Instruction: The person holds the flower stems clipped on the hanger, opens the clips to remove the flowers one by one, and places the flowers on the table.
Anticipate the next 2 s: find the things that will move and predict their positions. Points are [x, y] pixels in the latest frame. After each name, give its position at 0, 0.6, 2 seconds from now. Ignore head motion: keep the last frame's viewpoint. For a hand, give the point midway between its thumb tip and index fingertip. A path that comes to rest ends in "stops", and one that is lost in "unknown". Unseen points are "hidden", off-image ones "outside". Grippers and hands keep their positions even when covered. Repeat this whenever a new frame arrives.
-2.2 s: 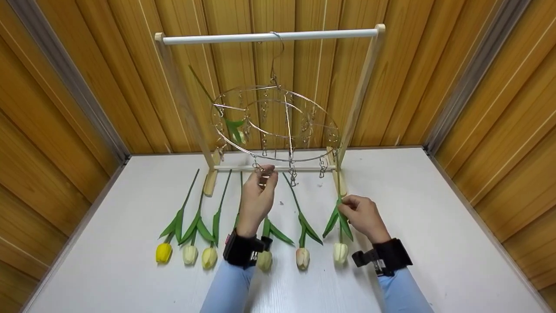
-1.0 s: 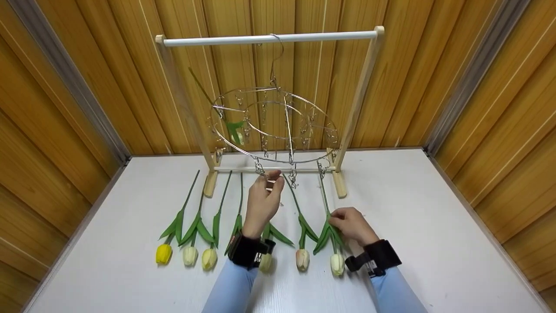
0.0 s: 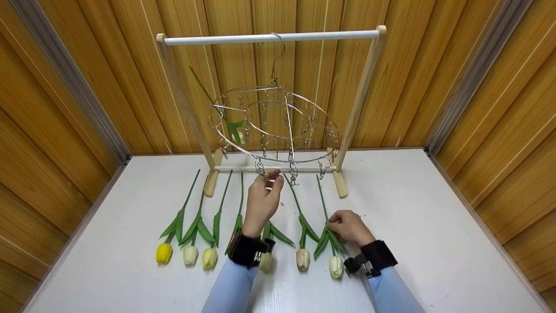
left hand: [286, 177] [284, 176] [265, 166]
right hand: [333, 229] [334, 228] [318, 193]

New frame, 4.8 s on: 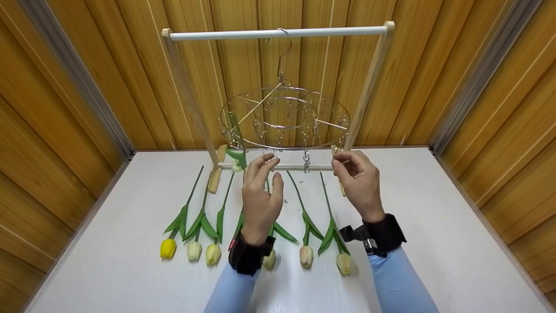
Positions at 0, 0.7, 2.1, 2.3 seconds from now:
white tulip with green leaves: [242, 153] [257, 164] [269, 164] hidden
left hand: [282, 169] [302, 175] [266, 162] unknown
right hand: [338, 162] [316, 172] [332, 169] unknown

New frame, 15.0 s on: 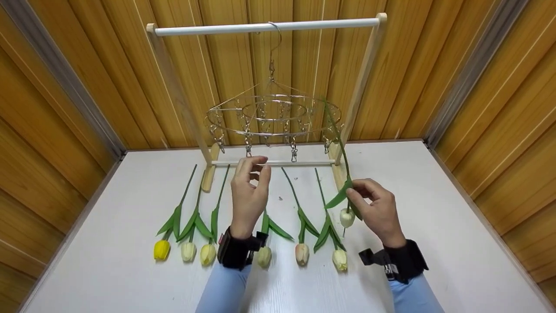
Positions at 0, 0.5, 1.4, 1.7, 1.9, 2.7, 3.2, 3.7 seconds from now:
white tulip with green leaves: [349, 183] [366, 181] [368, 190] [364, 194] [360, 198] [353, 211] stops
left hand: [273, 165] [283, 169] [292, 175] stops
right hand: [352, 191] [368, 189] [373, 198] [369, 203] [365, 207] [359, 218] stops

